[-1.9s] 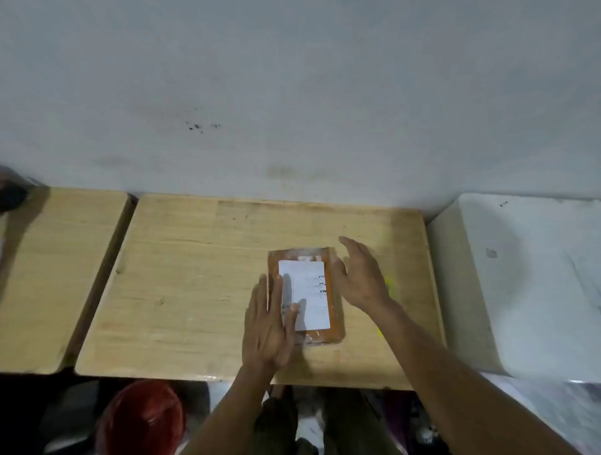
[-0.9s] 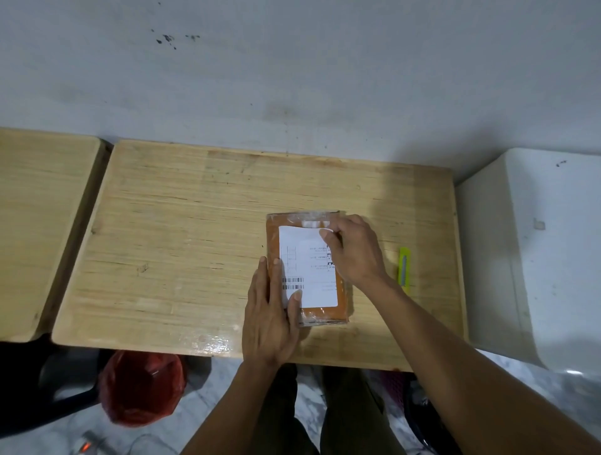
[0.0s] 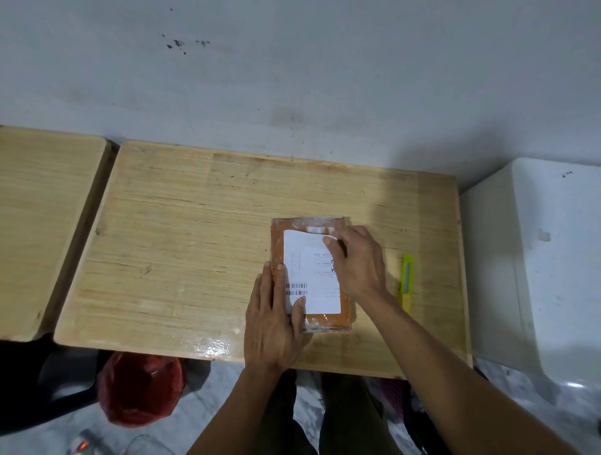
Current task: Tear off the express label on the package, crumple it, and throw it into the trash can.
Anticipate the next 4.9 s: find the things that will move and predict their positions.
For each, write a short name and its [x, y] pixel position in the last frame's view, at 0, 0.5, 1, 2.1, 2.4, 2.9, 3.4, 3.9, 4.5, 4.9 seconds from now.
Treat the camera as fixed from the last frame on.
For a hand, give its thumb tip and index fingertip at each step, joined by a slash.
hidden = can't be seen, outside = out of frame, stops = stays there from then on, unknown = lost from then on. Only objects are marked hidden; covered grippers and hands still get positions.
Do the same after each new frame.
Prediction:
white shipping label: [312, 272] [312, 277] [313, 281] [320, 274] [319, 275] [314, 272] [316, 285] [318, 290] [320, 300] [326, 304]
left hand: [298, 300]/[277, 267] [299, 300]/[277, 268] [300, 299]/[280, 267] [303, 297]/[281, 264] [303, 298]/[281, 265] [303, 298]/[280, 262] [306, 300]/[280, 263] [327, 312]/[281, 263] [332, 322]/[282, 261] [335, 324]/[285, 261]
right hand: [329, 239]/[332, 244] [330, 246]/[331, 251] [324, 257]/[330, 263] [352, 254]/[348, 264] [347, 247]/[346, 248] [328, 261]/[317, 242] [331, 267]/[331, 267] [330, 265]/[329, 273] [328, 283]/[331, 293] [342, 288]/[345, 297]

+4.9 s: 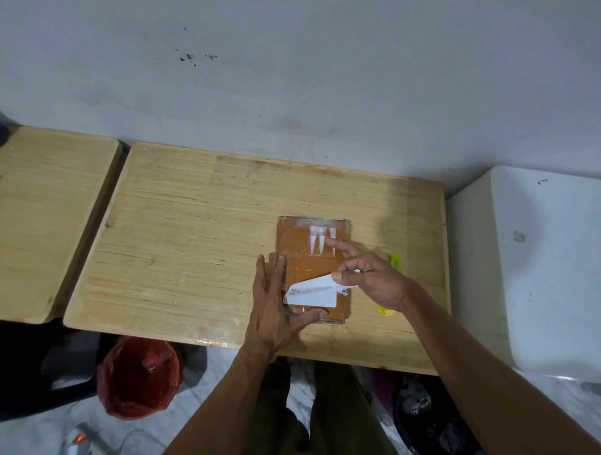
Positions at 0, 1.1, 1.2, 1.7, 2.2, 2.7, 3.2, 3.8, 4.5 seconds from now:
white shipping label: [315, 291] [337, 229] [338, 226] [358, 208] [374, 188] [362, 189] [392, 206] [440, 197] outside
left hand: [323, 311]/[279, 254] [294, 260]/[259, 218] [281, 234]/[258, 199] [346, 186]/[346, 184] [354, 170]/[348, 189] [349, 145]/[351, 166] [403, 169]/[399, 182] [424, 167]/[431, 167] outside
right hand: [330, 278]/[332, 285] [376, 222]/[365, 214] [375, 217]/[366, 217] [382, 188]/[375, 195] [397, 180]/[395, 190] [430, 159]/[428, 158] [440, 161]/[429, 172] outside outside

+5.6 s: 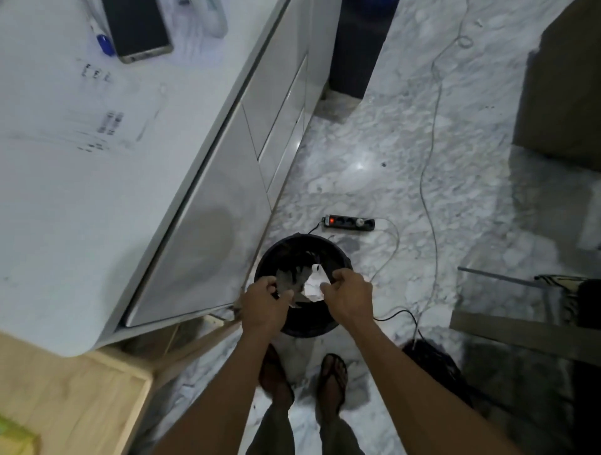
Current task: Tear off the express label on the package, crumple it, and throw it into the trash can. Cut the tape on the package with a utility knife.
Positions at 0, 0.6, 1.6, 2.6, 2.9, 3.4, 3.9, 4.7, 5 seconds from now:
yellow-green utility knife: [11, 439] [11, 439] [11, 439] outside outside outside outside outside outside
left hand: [292, 289]/[274, 279] [250, 295]/[230, 281] outside outside outside outside outside outside outside
right hand: [325, 284]/[335, 282] [327, 274]/[336, 255] outside outside outside outside outside outside outside

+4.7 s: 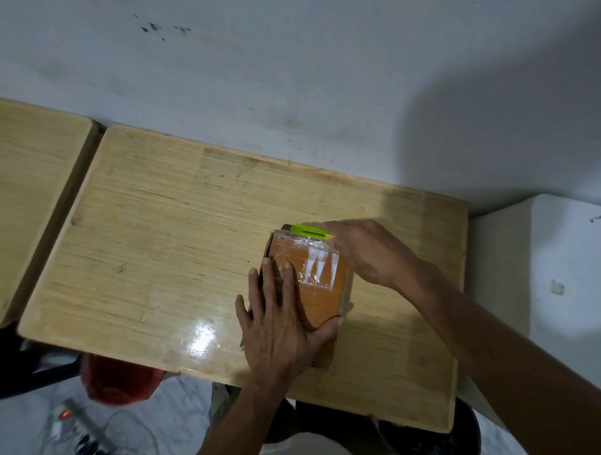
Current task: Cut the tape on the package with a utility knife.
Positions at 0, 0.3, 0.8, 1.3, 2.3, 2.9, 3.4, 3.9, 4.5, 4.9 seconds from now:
yellow-green utility knife: [322, 235] [318, 232] [318, 234] [314, 234] [332, 242] [357, 247] [384, 255] [400, 263] [379, 324] [362, 372]
left hand: [342, 318]/[284, 265] [340, 317]/[284, 265] [339, 317]/[283, 266] [341, 316]/[282, 267] [342, 316]/[283, 267] [342, 317]/[283, 267] [340, 317]/[281, 265] [341, 318]/[283, 267] [330, 316]/[290, 265] [325, 257]/[303, 206]
right hand: [329, 239]/[312, 222] [321, 237]/[314, 226] [321, 238]/[319, 232] [319, 241]/[318, 232] [341, 256]/[335, 239] [368, 255]/[361, 241] [387, 259]/[384, 243] [400, 264]/[404, 256] [381, 334]/[369, 335] [361, 371]/[354, 368]

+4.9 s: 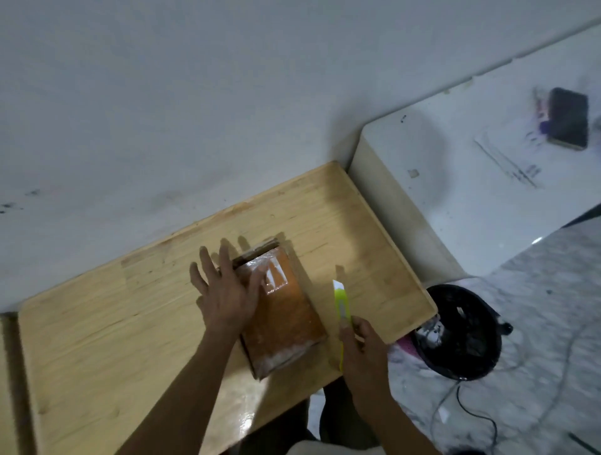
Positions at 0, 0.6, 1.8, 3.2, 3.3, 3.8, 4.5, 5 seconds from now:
yellow-green utility knife: [343, 320] [325, 308] [346, 272] [321, 273] [321, 274] [322, 286] [362, 331] [366, 291]
left hand: [263, 267]/[224, 245] [236, 280]/[229, 283] [290, 312]/[241, 287] [283, 300]/[243, 280] [284, 300]/[243, 279] [284, 299]/[243, 278] [282, 295]/[243, 275] [284, 300]/[244, 279]
right hand: [343, 321]/[337, 322] [330, 303]/[322, 309] [345, 272]/[344, 282] [327, 285]/[324, 264] [326, 286]/[324, 267] [328, 297]/[328, 281] [362, 337]/[361, 340] [368, 292]/[358, 298]

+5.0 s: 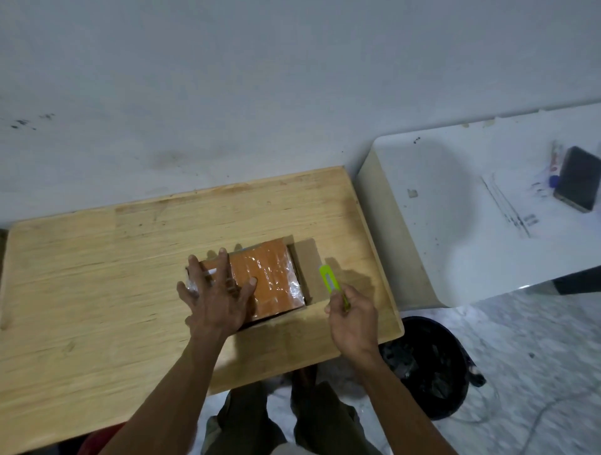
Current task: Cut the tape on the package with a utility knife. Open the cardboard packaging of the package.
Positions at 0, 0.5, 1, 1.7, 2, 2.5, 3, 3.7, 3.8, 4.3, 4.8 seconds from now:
brown taped cardboard package: [248, 283] [248, 283] [248, 283] [247, 297] [240, 281] [245, 276] [249, 288] [250, 314] [249, 313] [247, 299] [247, 305]
yellow-green utility knife: [334, 287] [343, 267] [338, 262] [336, 272] stops
left hand: [255, 279]/[224, 251] [254, 287]/[225, 254] [253, 288]/[225, 254] [216, 309]/[182, 290] [189, 274]/[178, 249] [223, 267]/[193, 244] [240, 314]/[222, 284] [245, 323]/[225, 301] [245, 305]/[223, 278] [237, 279]/[216, 254] [242, 339]/[221, 310]
right hand: [337, 290]/[327, 295] [347, 275]/[343, 283] [337, 270]/[336, 274] [299, 292]/[292, 292] [292, 245]/[287, 248] [278, 222]/[287, 211] [270, 308]/[270, 285] [271, 312]/[272, 290] [265, 292]/[267, 268] [258, 272]/[264, 246] [264, 305]/[270, 275]

